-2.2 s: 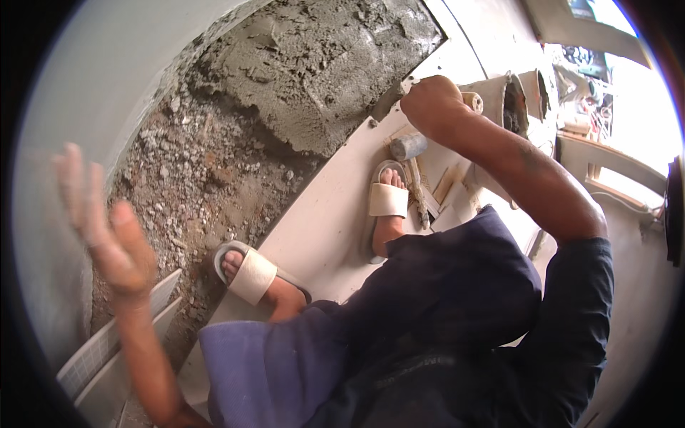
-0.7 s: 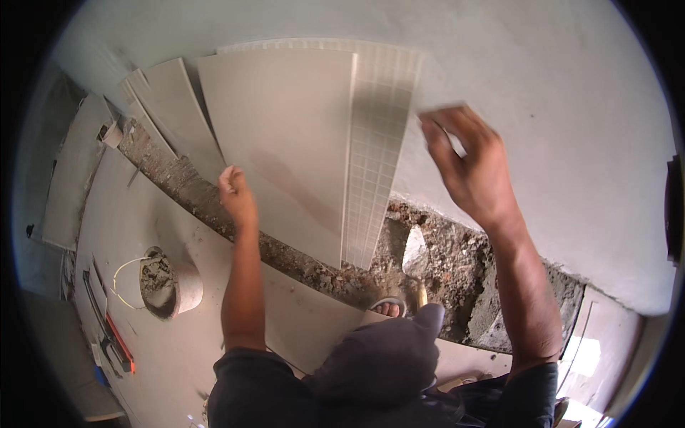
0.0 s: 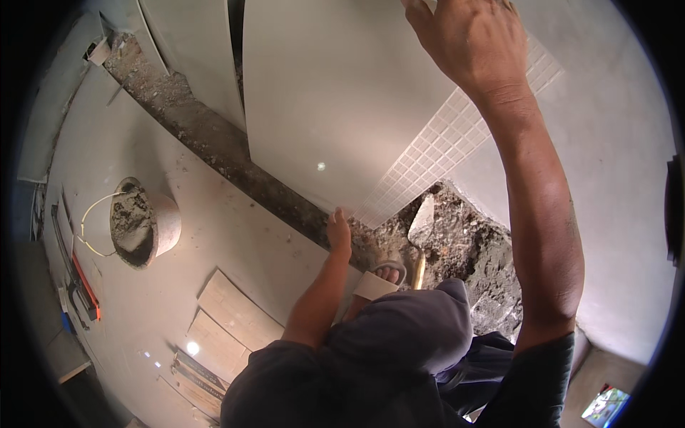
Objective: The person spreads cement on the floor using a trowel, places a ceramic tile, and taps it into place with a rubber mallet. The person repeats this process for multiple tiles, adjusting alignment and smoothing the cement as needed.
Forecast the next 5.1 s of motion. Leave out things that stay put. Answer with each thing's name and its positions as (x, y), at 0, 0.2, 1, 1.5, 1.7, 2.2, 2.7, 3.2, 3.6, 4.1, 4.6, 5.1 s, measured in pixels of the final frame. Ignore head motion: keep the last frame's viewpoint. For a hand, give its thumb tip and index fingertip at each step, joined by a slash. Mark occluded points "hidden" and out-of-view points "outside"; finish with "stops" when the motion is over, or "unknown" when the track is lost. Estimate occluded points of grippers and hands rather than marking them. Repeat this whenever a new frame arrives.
large beige ceramic tile: (337, 96) (335, 99) (309, 105) (439, 151) (470, 179) (493, 258) (430, 325) (408, 323) (412, 317) (449, 324) (493, 364) (520, 318)
left hand: (338, 207)/(336, 214) (339, 207)/(338, 212) (159, 95)/(152, 98) (279, 113)/(275, 116) (339, 154)/(321, 157) (415, 286)/(413, 273) (261, 237)/(262, 228) (303, 229)/(305, 220) (311, 237)/(317, 233) (347, 254)/(351, 243) (465, 267)/(471, 261) (470, 298)/(464, 280)
right hand: (425, 5)/outside outside (419, 55)/(444, 60) (556, 254)/(571, 255) (555, 259)/(563, 256) (543, 273)/(550, 265) (548, 308)/(551, 293) (545, 304)/(547, 294) (543, 309)/(546, 298) (551, 316)/(555, 305) (533, 403)/(537, 392) (539, 373)/(530, 377)

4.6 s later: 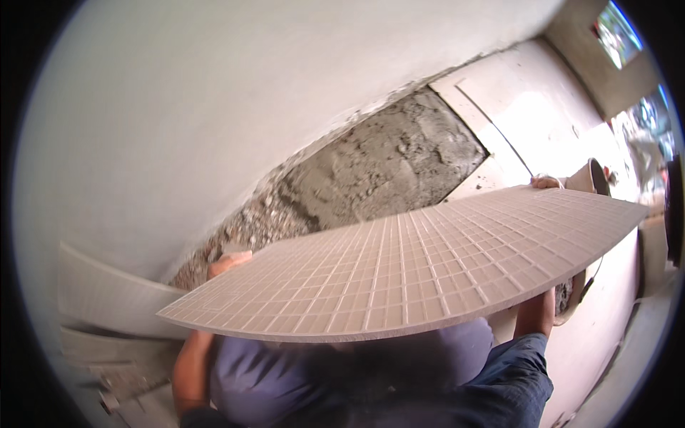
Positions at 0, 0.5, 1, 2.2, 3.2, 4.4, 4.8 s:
large beige ceramic tile: (412, 262) (397, 172) (389, 187) (388, 175) (386, 173) (382, 188) (376, 195)
left hand: (247, 272)/(249, 259) (302, 263)/(293, 254) (311, 244)/(308, 250) (304, 208)/(304, 226) (314, 212)/(313, 240) (336, 219)/(322, 227) (354, 245)/(337, 203)
right hand: (548, 192)/(539, 172) (520, 146)/(523, 158) (470, 140)/(478, 152) (456, 130)/(469, 129) (464, 143)/(474, 139) (429, 166)/(447, 154) (404, 190)/(427, 175)

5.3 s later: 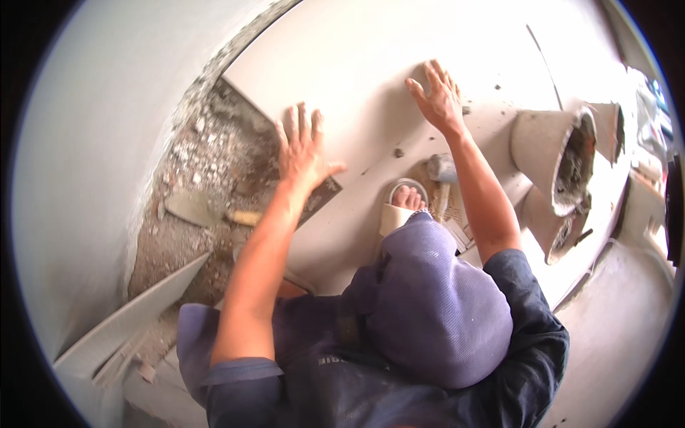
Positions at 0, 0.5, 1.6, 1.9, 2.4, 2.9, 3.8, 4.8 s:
large beige ceramic tile: (348, 75) (361, 48) (357, 55) stops
rubber mallet with wooden handle: (443, 182) (438, 189) (432, 107) (436, 84) (451, 51) (463, 48) (482, 23) (479, 16)
left hand: (341, 168)/(315, 109) (365, 164)/(340, 106) (369, 140)/(349, 77) (371, 127)/(353, 65) (389, 91)/(373, 33) (392, 93)/(377, 37) (393, 93)/(378, 36) (396, 71)/(388, 21)
right hand: (412, 82)/(436, 62) (427, 215)/(437, 212) (438, 158)/(440, 146) (438, 134)/(438, 128) (450, 99)/(452, 96) (461, 92)/(461, 104) (467, 70)/(465, 86) (467, 58)/(466, 73)

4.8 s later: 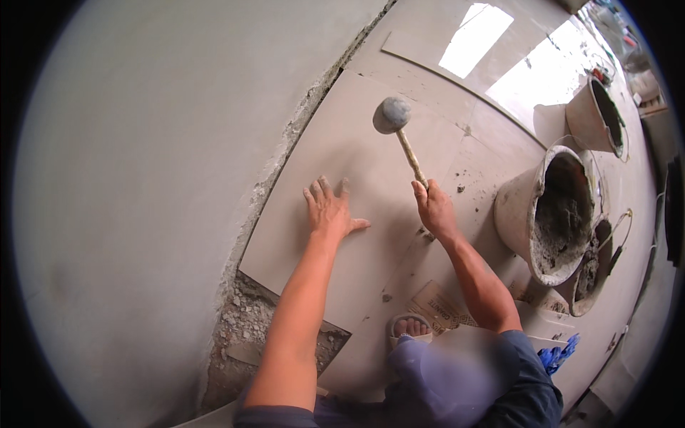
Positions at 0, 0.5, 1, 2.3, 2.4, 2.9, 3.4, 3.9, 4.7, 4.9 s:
rubber mallet with wooden handle: (404, 139) (411, 128) (392, 131) (326, 210) (325, 203) (353, 222) (372, 260) (384, 254) (374, 267) (374, 271)
left hand: (364, 224)/(341, 180) (366, 217)/(344, 174) (363, 220)/(344, 172) (338, 278)/(290, 245) (338, 277)/(291, 244) (348, 303)/(308, 263) (347, 302)/(309, 262) (365, 326)/(333, 286) (352, 316)/(313, 279) (353, 319)/(313, 282)
right hand: (414, 185)/(424, 195) (418, 170)/(428, 181) (409, 185)/(417, 187) (361, 237)/(374, 234) (360, 238)/(374, 235) (388, 268)/(397, 260) (401, 293)/(414, 286) (411, 287)/(426, 285) (399, 297)/(414, 291) (400, 299)/(415, 293)

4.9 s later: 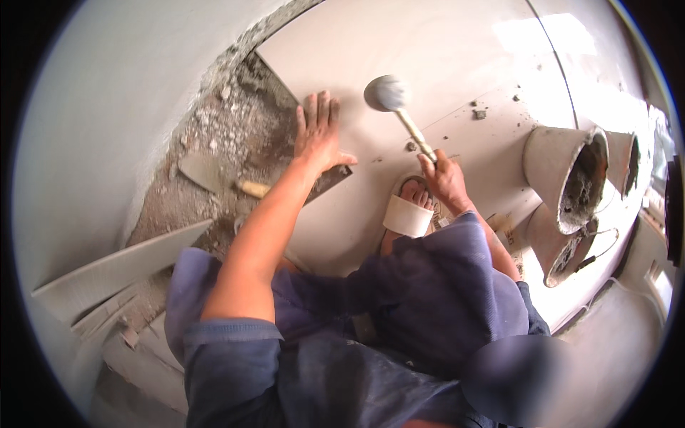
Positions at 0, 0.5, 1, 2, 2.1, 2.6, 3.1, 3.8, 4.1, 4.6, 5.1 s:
rubber mallet with wooden handle: (404, 118) (439, 38) (411, 18) (387, 54) (388, 53) (402, 62) (397, 63) (443, 16) outside (460, 17) (481, 5)
left hand: (352, 162)/(331, 100) (387, 91)/(370, 36) (387, 88)/(371, 29) (361, 100)/(320, 45) unknown
right hand: (419, 159)/(431, 163) (449, 90)/(456, 95) (433, 67)/(442, 83) (407, 91)/(422, 101) (408, 96)/(424, 105) (415, 102)/(430, 115) (415, 109)/(430, 122) (453, 66)/(458, 82) (457, 51)/(462, 68) (465, 53)/(469, 74) (481, 53)/(484, 73)

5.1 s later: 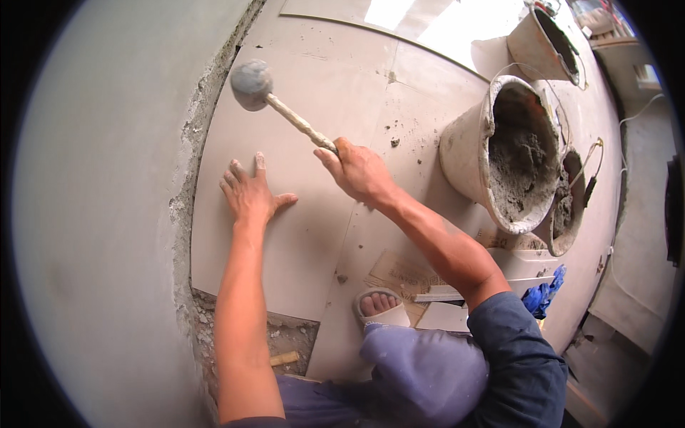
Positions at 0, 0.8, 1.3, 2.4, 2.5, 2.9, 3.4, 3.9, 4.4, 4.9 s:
rubber mallet with wooden handle: (278, 106) (266, 128) (259, 144) (284, 193) (273, 199) (284, 237) (289, 240) (263, 207) (271, 200) (277, 153)
left hand: (292, 201)/(255, 155) (293, 198)/(256, 154) (267, 234)/(221, 197) (338, 298)/(286, 275) (338, 301)/(289, 274) (304, 295)/(253, 271) unknown
right hand: (319, 157)/(342, 163) (299, 159)/(322, 163) (303, 185)/(328, 189) (322, 231)/(343, 232) (315, 238)/(338, 236) (325, 264)/(343, 256) (331, 271)/(349, 264) (305, 238)/(325, 233) (307, 234)/(332, 234) (315, 201)/(338, 206)

